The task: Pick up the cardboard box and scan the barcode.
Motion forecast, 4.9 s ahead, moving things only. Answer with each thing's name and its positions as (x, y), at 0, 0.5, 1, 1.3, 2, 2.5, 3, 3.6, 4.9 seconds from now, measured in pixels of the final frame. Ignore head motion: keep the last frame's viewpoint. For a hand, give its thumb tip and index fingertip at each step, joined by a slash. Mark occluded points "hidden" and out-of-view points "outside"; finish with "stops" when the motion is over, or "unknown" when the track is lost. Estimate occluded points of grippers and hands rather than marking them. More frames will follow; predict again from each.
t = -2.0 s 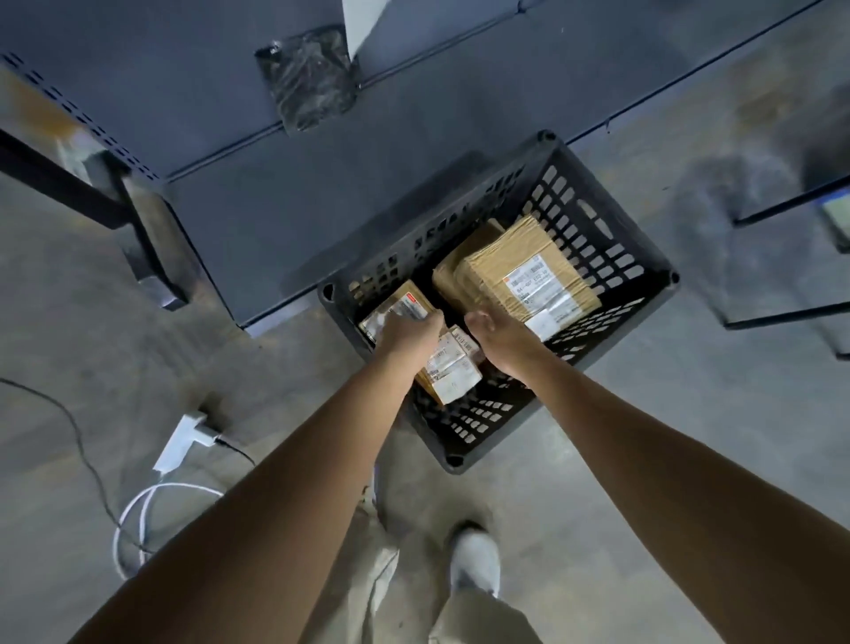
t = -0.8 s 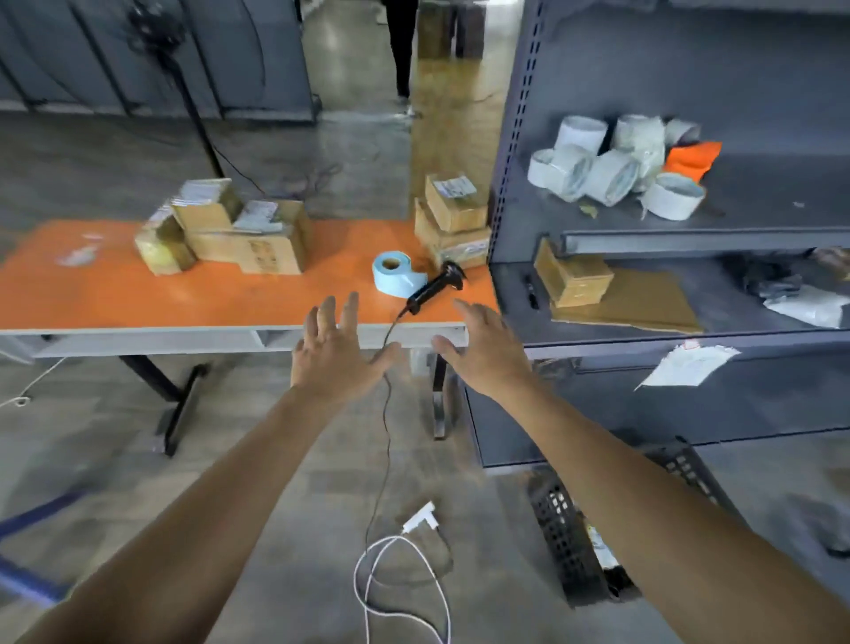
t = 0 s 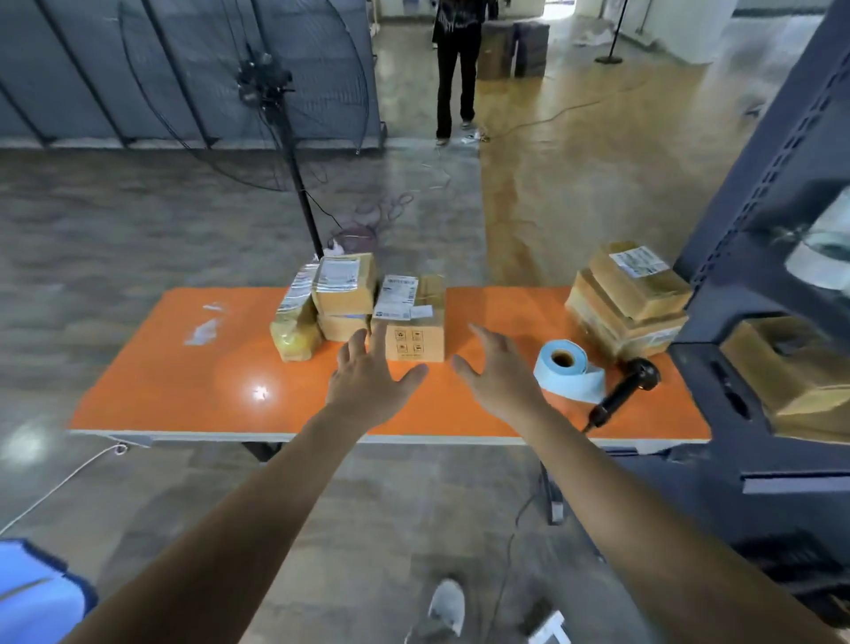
medium cardboard box with shipping label and printed symbols: (410, 317) (410, 317) (433, 329) (457, 332) (479, 339) (485, 317) (485, 317) (485, 317) (467, 317)
black barcode scanner: (623, 390) (623, 390) (623, 390) (623, 390) (626, 387) (626, 396) (629, 399) (552, 329) (502, 304)
left hand: (424, 362)/(378, 314) (403, 322)/(368, 312) (411, 323)/(396, 329) (440, 333)/(425, 336) (473, 335)/(442, 336) (535, 334)/(516, 299) (562, 368)/(563, 326) (506, 331)/(493, 294) (451, 323)/(442, 306)
right hand: (453, 354)/(472, 318) (427, 319)/(449, 310) (448, 318)/(462, 323) (478, 327)/(493, 337) (621, 359)/(648, 371) (623, 370)/(649, 389) (625, 374)/(628, 390) (533, 307)/(537, 322) (481, 282)/(480, 292)

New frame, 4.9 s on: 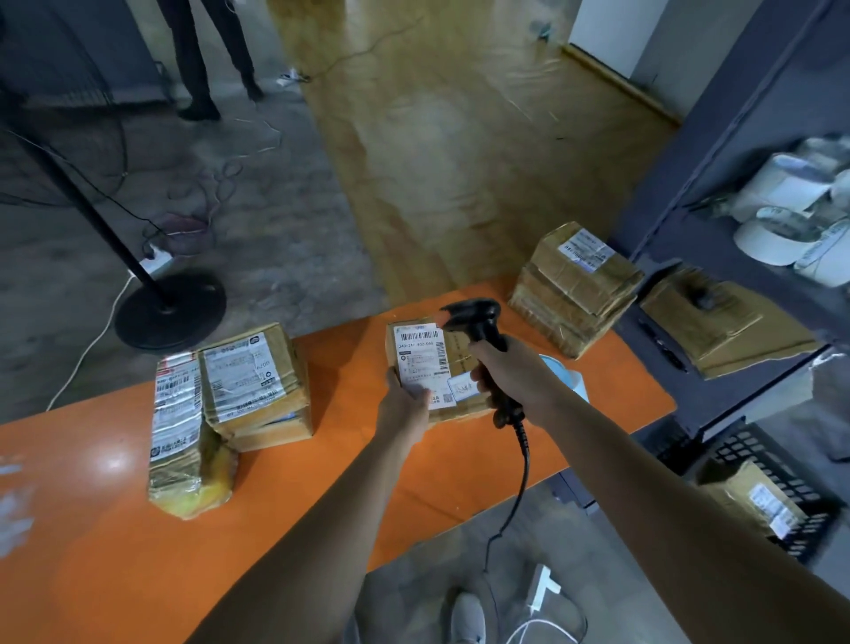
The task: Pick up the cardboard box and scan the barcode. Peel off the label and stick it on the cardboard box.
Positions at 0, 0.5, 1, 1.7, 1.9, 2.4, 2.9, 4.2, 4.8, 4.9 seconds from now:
black barcode scanner: (490, 356) (488, 361) (499, 367) (612, 384) (623, 387) (622, 382) (636, 383) (633, 373) stops
light blue label roll: (563, 378) (563, 378) (563, 378) (563, 378) (562, 381) (546, 382) (558, 383) (505, 325) (533, 324) (537, 326)
left hand: (426, 390)/(398, 364) (424, 390)/(406, 365) (422, 387)/(404, 372) (527, 365)/(513, 337) (566, 380)/(559, 366) (551, 396)/(545, 379) (557, 384)/(542, 378) (494, 306)/(488, 325) (539, 347)/(515, 316) (539, 339)/(521, 320)
right hand: (470, 346)/(468, 356) (470, 352)/(466, 359) (481, 357)/(477, 364) (593, 380)/(597, 387) (606, 387)/(611, 392) (606, 379)/(619, 393) (605, 363)/(606, 345) (510, 328)/(518, 323) (544, 325)/(550, 324) (546, 335)/(558, 323)

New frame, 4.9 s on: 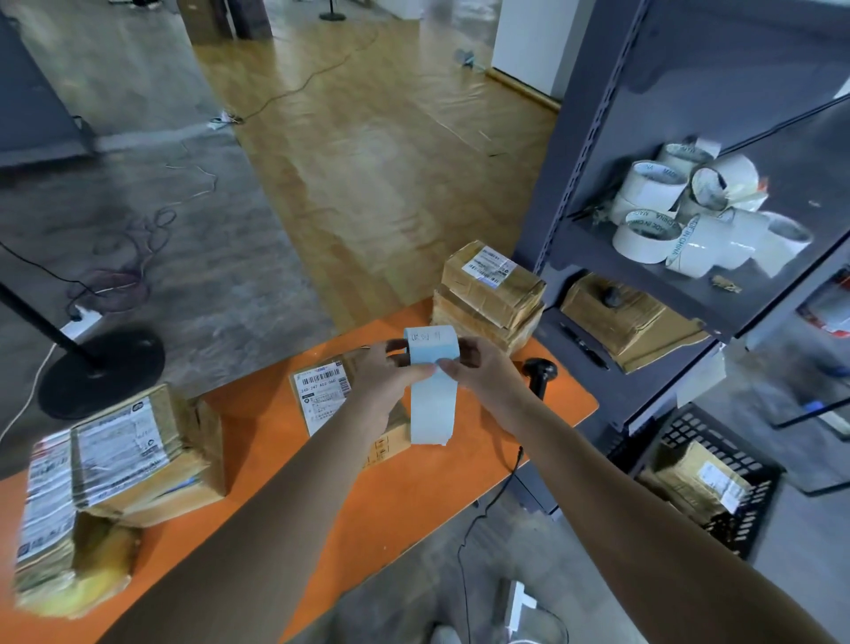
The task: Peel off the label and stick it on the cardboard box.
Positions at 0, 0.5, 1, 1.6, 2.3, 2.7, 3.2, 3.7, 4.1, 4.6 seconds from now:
light blue label roll: (432, 352) (436, 365) (436, 368) (438, 362) (437, 366) (431, 377) (459, 394) (457, 401) (443, 388) (452, 381)
small white sticker label: (429, 337) (434, 367) (437, 370) (442, 368) (444, 373) (450, 374) (440, 371) (441, 378) (427, 367) (400, 360)
left hand: (431, 365)/(416, 347) (419, 354)/(419, 364) (418, 357)/(416, 362) (420, 348)/(419, 354) (420, 351)/(417, 359) (415, 354)/(416, 364) (411, 345)/(424, 367) (419, 373)/(420, 376) (405, 366)/(409, 368) (389, 366)/(389, 365)
right hand: (438, 360)/(448, 347) (451, 381)/(453, 358) (456, 362)/(451, 349) (459, 360)/(458, 348) (472, 365)/(468, 369) (467, 370)/(475, 378) (460, 367)/(466, 373) (461, 371)/(460, 373) (448, 391)/(452, 355) (456, 392)/(446, 383)

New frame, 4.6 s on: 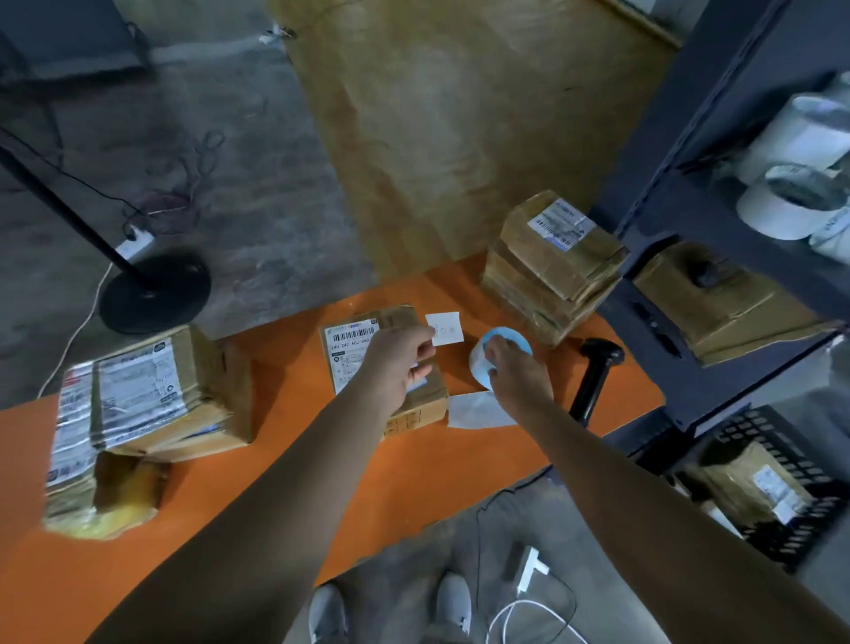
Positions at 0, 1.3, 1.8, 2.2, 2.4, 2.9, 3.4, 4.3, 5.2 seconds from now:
small white sticker label: (444, 328) (380, 326) (386, 331) (403, 365) (405, 369) (409, 366) (406, 374) (405, 376) (401, 335)
left hand: (430, 333)/(430, 333) (357, 334)/(363, 338) (360, 344)/(364, 347) (355, 372)/(365, 370) (364, 379)/(373, 372) (379, 374)/(382, 369) (375, 378)/(372, 368) (377, 374)/(369, 370) (371, 333)/(370, 329)
right hand: (502, 368)/(492, 357) (406, 309)/(410, 319) (405, 307)/(411, 319) (419, 340)/(423, 354) (423, 344)/(425, 359) (425, 344)/(428, 362) (418, 351)/(426, 363) (420, 350)/(427, 361) (420, 313)/(427, 323)

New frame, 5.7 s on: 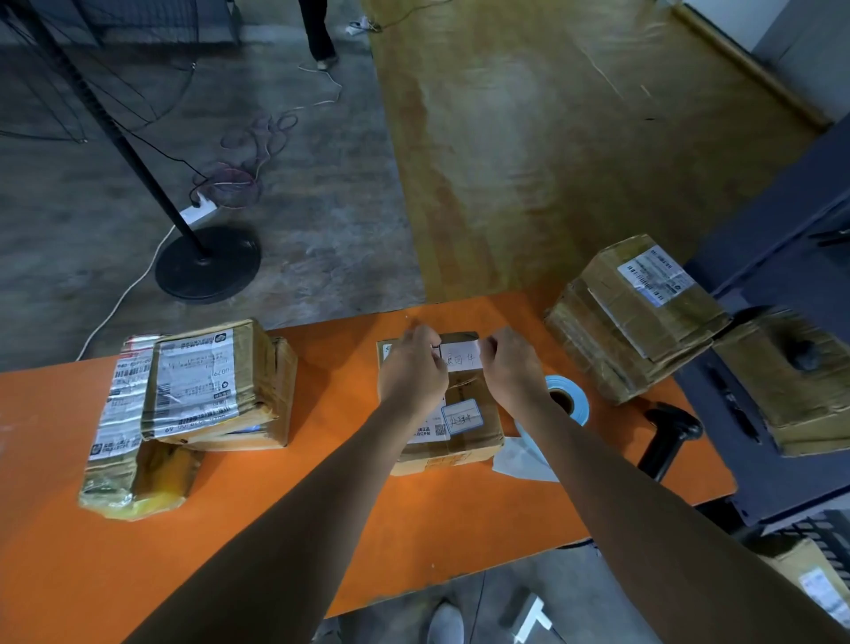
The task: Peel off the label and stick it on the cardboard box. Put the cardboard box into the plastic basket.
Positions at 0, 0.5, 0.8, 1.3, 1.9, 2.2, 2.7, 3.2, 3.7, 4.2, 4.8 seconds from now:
medium cardboard box with shipping label and printed symbols: (441, 402) (441, 402) (439, 404) (502, 434) outside outside outside outside (823, 643) (791, 631) (798, 631)
small white sticker label: (461, 356) (462, 355) (461, 355) (551, 382) outside outside outside outside (823, 609) (792, 601) (792, 601)
left hand: (427, 347)/(435, 343) (436, 366)/(444, 353) (391, 390)/(370, 383) (466, 422)/(463, 414) outside outside outside outside (828, 643)/(786, 630) (806, 634)/(762, 622) outside
right hand: (485, 334)/(489, 347) (480, 343)/(488, 358) (482, 365)/(482, 372) (571, 409)/(568, 411) outside outside outside outside (844, 627)/(837, 611) (812, 617)/(803, 610) outside

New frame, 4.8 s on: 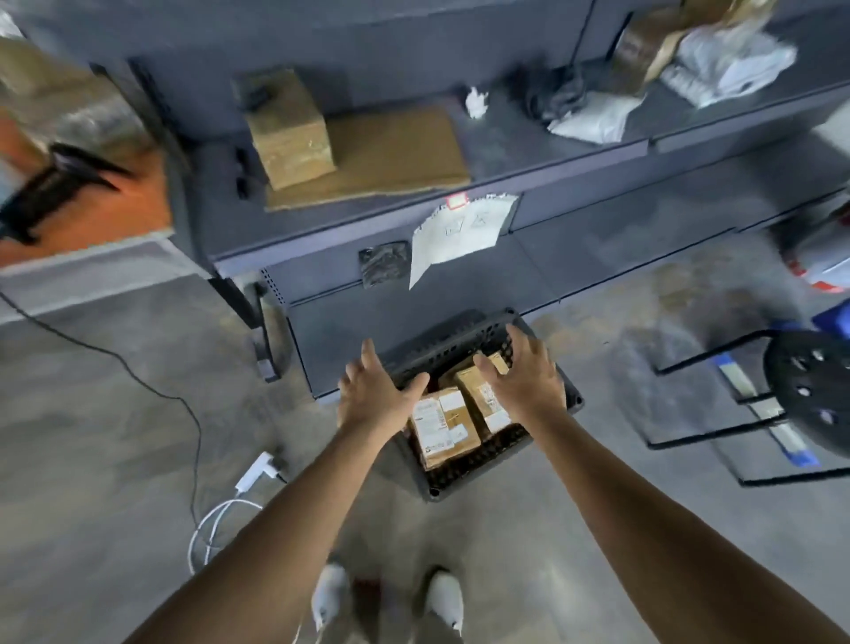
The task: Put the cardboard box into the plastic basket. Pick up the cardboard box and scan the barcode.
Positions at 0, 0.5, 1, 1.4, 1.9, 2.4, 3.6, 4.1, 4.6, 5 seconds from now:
left hand: (424, 370)/(362, 333) (84, 419)/outside outside outside outside outside outside outside outside outside
right hand: (478, 353)/(513, 322) (197, 364)/(274, 276) outside outside outside outside outside outside outside/(6, 151) (46, 171)/(86, 201)

